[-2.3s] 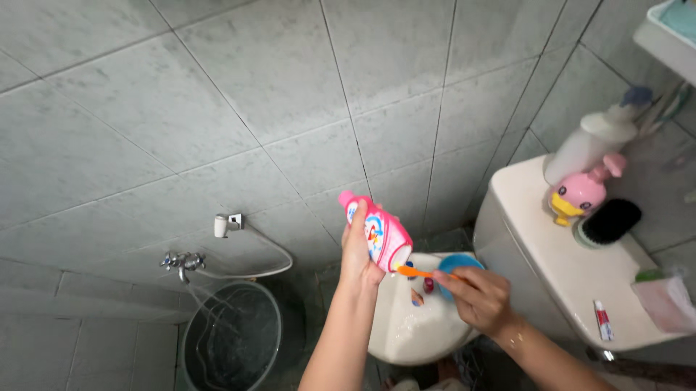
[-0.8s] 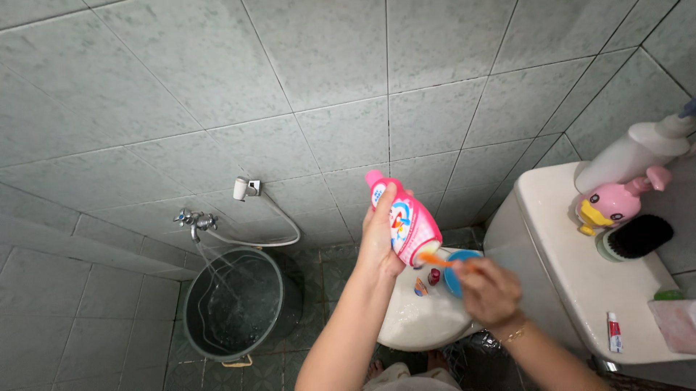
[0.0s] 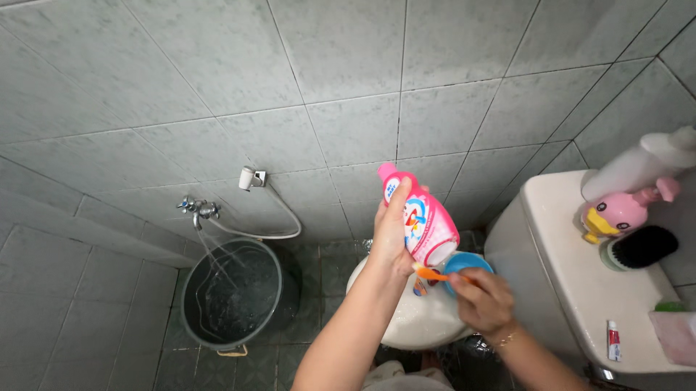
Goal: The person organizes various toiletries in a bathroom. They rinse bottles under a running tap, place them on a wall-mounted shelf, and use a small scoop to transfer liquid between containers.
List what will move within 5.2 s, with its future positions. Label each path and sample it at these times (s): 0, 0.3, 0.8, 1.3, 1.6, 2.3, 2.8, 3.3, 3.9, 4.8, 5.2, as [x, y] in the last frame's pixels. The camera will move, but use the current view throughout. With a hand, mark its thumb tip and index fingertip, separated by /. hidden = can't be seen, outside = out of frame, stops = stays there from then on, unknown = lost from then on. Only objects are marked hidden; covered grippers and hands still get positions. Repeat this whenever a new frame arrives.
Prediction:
pink baby shampoo bottle: [422, 219] [418, 224] [415, 221] [425, 223] [437, 245] [419, 259] [428, 276] [422, 260] [427, 268] [412, 276] [412, 251]
orange toothbrush: [451, 279] [470, 268] [467, 267] [480, 252] [479, 247] [468, 304] [487, 262] [487, 269] [491, 272] [472, 270] [450, 291]
left hand: [403, 182]/[410, 187] [402, 182]/[411, 188] [398, 182]/[403, 186] [410, 188]/[412, 186] [412, 203]/[436, 196] [405, 220]/[443, 222] [457, 303]/[456, 253] [445, 268]/[437, 238] [453, 268]/[444, 250] [403, 241]/[435, 228] [382, 204]/[416, 205]
right hand: [461, 278]/[458, 274] [468, 274]/[466, 267] [472, 274]/[467, 268] [487, 263]/[484, 257] [500, 270]/[477, 256] [498, 292]/[479, 279] [501, 274]/[491, 260] [505, 272]/[490, 264] [518, 286]/[504, 264] [485, 276]/[475, 260] [490, 288]/[470, 271]

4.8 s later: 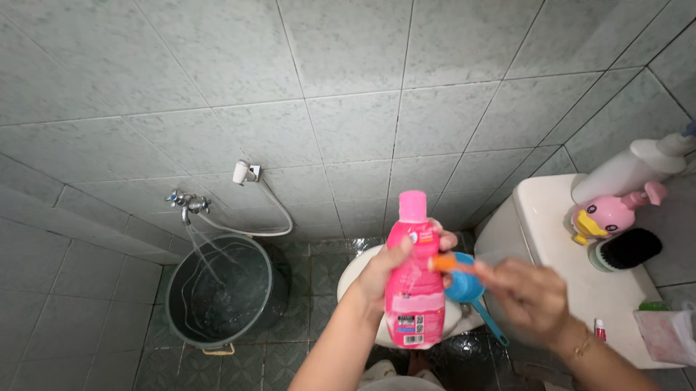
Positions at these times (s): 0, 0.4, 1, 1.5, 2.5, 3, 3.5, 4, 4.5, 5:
pink baby shampoo bottle: [414, 275] [413, 249] [416, 246] [405, 244] [425, 244] [394, 249] [395, 275] [401, 265] [420, 264] [419, 240]
orange toothbrush: [473, 269] [450, 290] [479, 281] [481, 287] [441, 263] [493, 253] [601, 283] hidden hidden hidden
left hand: [407, 239]/[439, 227] [385, 201]/[418, 203] [395, 194]/[404, 199] [381, 194]/[391, 195] [406, 244]/[407, 223] [385, 236]/[375, 223] [400, 265]/[389, 253] [398, 253]/[401, 248] [415, 240]/[427, 246] [434, 248]/[431, 227]
right hand: [485, 276]/[476, 260] [488, 288]/[470, 271] [470, 285]/[473, 282] [472, 292]/[472, 283] [453, 282]/[456, 265] [505, 287]/[502, 271] [543, 285]/[548, 268] [463, 258]/[455, 258] [417, 229]/[416, 221] [482, 232]/[474, 234]

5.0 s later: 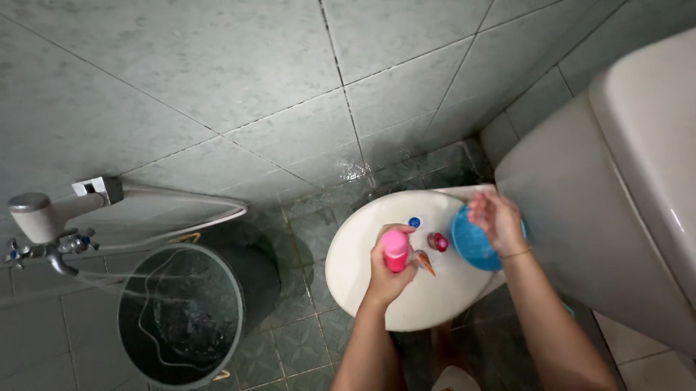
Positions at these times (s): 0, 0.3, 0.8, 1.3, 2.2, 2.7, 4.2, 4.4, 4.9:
pink baby shampoo bottle: [397, 252] [389, 255] [398, 253] [372, 270] [189, 382] hidden [159, 382] [213, 350] [289, 308]
blue plastic water scoop: [484, 237] [484, 237] [484, 237] [490, 230] [123, 387] outside [309, 307] [348, 290] [362, 305]
left hand: [421, 261]/[412, 227] [406, 256]/[393, 229] [386, 236]/[395, 227] [374, 259]/[365, 240] [209, 371]/[197, 357] outside [174, 377]/[158, 369] [228, 350]/[212, 338] [303, 310]/[287, 295]
right hand: [481, 195]/[471, 200] [470, 215]/[461, 217] [423, 246]/[421, 241] [506, 272]/[510, 279] outside outside [344, 360]/[345, 341] [377, 343]/[378, 325] [381, 285]/[386, 271]

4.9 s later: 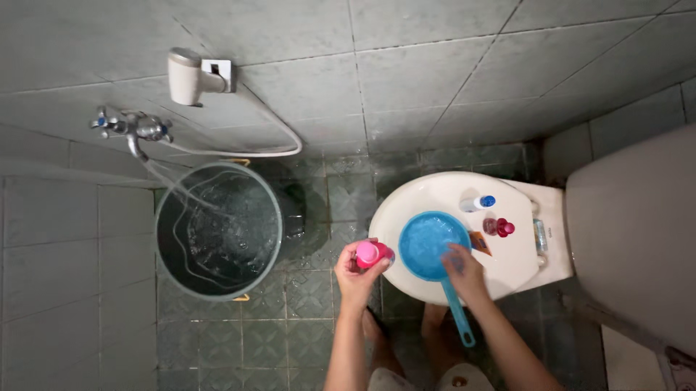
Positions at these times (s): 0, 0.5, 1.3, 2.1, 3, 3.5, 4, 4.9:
pink baby shampoo bottle: [372, 256] [380, 256] [465, 219] outside hidden hidden hidden hidden
white bottle with blue cap: [476, 203] [476, 203] [476, 203] [476, 203] [476, 203] [476, 203] [476, 203] [438, 277]
left hand: [387, 261]/[371, 244] [366, 234]/[377, 231] [407, 187]/[445, 169] [467, 233]/[435, 199] [583, 268]/[554, 226] [563, 268]/[535, 229] [490, 271]/[468, 238] [453, 285]/[448, 265]
right hand: [443, 263]/[448, 251] [405, 228]/[394, 243] [486, 248]/[525, 212] outside unknown

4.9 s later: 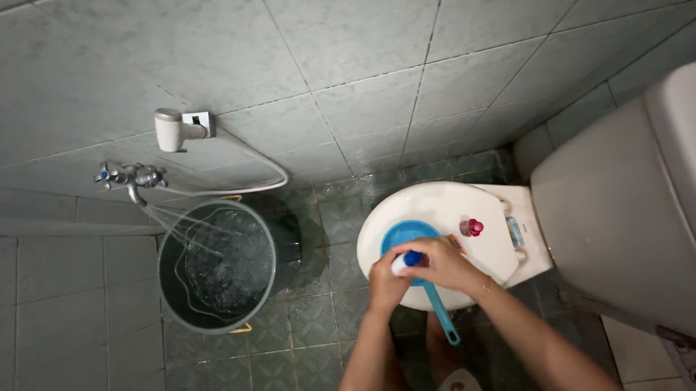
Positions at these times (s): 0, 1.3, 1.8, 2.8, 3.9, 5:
white bottle with blue cap: [406, 263] [345, 267] [325, 261] [368, 261] [392, 357] outside
left hand: [412, 265]/[406, 247] [316, 245]/[346, 246] [307, 242]/[322, 238] [374, 246]/[376, 242] outside/[413, 344] [432, 377]/outside
right hand: [408, 271]/[401, 250] [378, 220]/[364, 219] [386, 238]/[374, 247] [668, 265]/[669, 259] outside/[461, 388] outside/[488, 387]

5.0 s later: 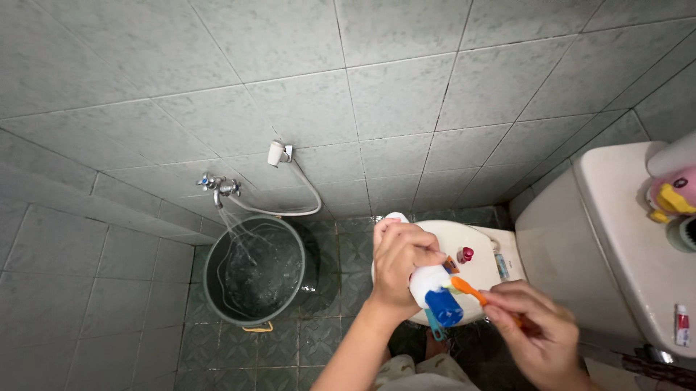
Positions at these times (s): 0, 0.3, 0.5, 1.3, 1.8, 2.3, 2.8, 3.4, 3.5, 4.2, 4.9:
orange toothbrush: [486, 300] [477, 273] [473, 259] [452, 286] [451, 273] [443, 282] [439, 285] [452, 269] [458, 236] [458, 252] [462, 261]
white bottle with blue cap: [427, 282] [421, 285] [427, 285] [407, 241] [412, 235] [407, 235] [408, 231] [424, 257] [434, 261] [414, 275] [437, 268]
left hand: [452, 262]/[439, 257] [457, 312]/[452, 256] [460, 310]/[444, 239] [379, 195]/[397, 207] [379, 194]/[397, 206] [373, 195]/[396, 207] [364, 189]/[396, 195] [389, 205]/[431, 210] [396, 210]/[439, 220] [403, 253]/[428, 230] [455, 279]/[445, 243]
right hand: [490, 304]/[487, 287] [474, 272]/[474, 260] [479, 262]/[478, 251] [444, 286]/[447, 281] [454, 270]/[460, 263] [454, 274]/[457, 271] [444, 284]/[448, 275] [464, 276]/[469, 277] [474, 253]/[479, 245] [471, 251]/[474, 242] [474, 262]/[473, 249]

